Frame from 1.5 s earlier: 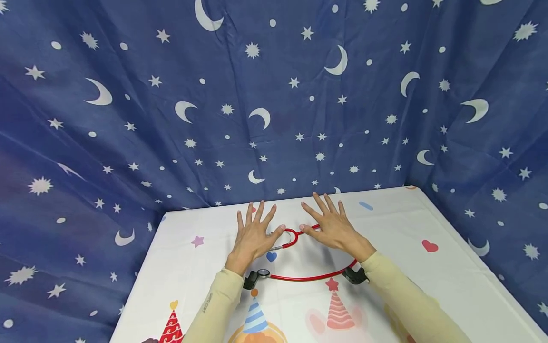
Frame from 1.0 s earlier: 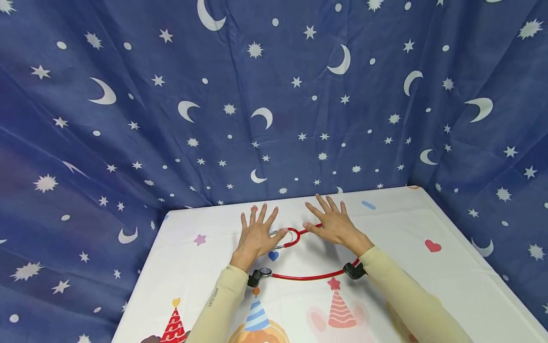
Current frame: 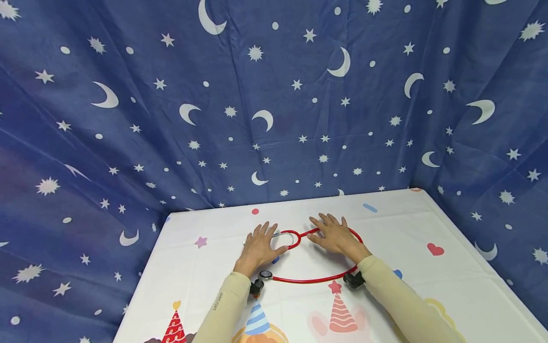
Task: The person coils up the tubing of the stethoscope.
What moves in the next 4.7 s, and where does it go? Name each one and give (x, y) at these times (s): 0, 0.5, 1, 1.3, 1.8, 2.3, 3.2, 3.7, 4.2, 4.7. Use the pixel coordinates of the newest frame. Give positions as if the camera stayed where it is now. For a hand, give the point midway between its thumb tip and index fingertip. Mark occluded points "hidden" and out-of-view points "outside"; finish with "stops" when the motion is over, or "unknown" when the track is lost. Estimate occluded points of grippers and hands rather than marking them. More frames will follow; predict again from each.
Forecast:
red stethoscope: (301, 235) (301, 235) (301, 235) (302, 236) (302, 231) (304, 230) (307, 239) (313, 249) (316, 252) (316, 254)
left hand: (281, 236) (277, 240) (275, 245) (275, 248) (274, 246) (274, 244) (273, 251) (280, 254) (288, 258) (294, 260)
right hand: (309, 227) (310, 233) (315, 236) (316, 234) (316, 229) (321, 230) (345, 223) (332, 222) (315, 227) (305, 233)

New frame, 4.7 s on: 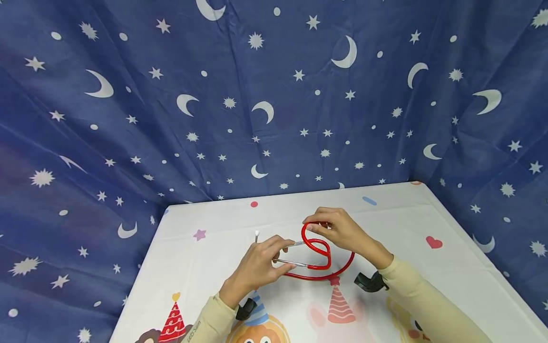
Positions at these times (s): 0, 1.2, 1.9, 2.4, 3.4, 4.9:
red stethoscope: (317, 250) (300, 232) (292, 230) (283, 227) (279, 227) (314, 264)
left hand: (295, 255) (282, 240) (276, 236) (268, 233) (261, 230) (300, 268)
right hand: (305, 228) (308, 250) (299, 260) (303, 267) (316, 251) (309, 225)

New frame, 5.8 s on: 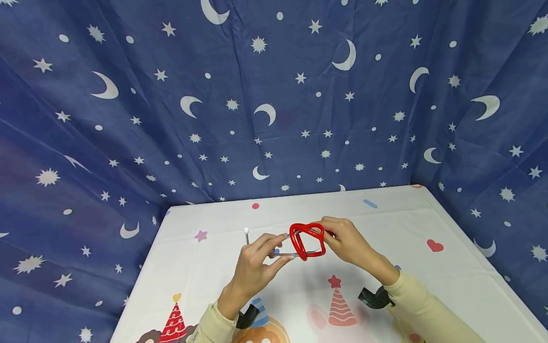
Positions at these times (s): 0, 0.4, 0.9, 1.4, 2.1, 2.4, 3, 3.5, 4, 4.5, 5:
red stethoscope: (304, 241) (283, 219) (269, 212) (270, 212) (285, 225) (294, 235) (311, 255) (319, 266) (320, 265) (296, 236) (289, 230)
left hand: (289, 247) (271, 230) (260, 223) (260, 222) (273, 232) (282, 240) (296, 257) (302, 267) (303, 265) (283, 244) (277, 238)
right hand: (313, 232) (310, 238) (314, 243) (312, 258) (315, 261) (316, 253) (317, 243) (316, 245) (315, 245) (312, 244) (310, 256)

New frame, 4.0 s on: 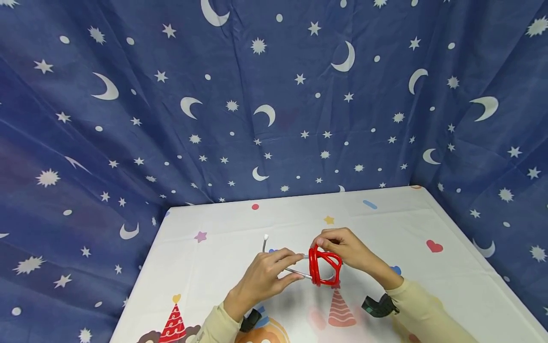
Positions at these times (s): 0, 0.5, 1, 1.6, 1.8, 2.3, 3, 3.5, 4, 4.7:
red stethoscope: (319, 266) (295, 237) (289, 231) (292, 233) (293, 233) (295, 233) (301, 237) (302, 238) (300, 238) (297, 242)
left hand: (303, 266) (282, 245) (277, 239) (280, 240) (281, 240) (284, 241) (288, 245) (291, 247) (288, 248) (284, 249)
right hand: (314, 246) (312, 245) (309, 257) (304, 267) (304, 268) (307, 260) (310, 252) (311, 248) (313, 238) (308, 236)

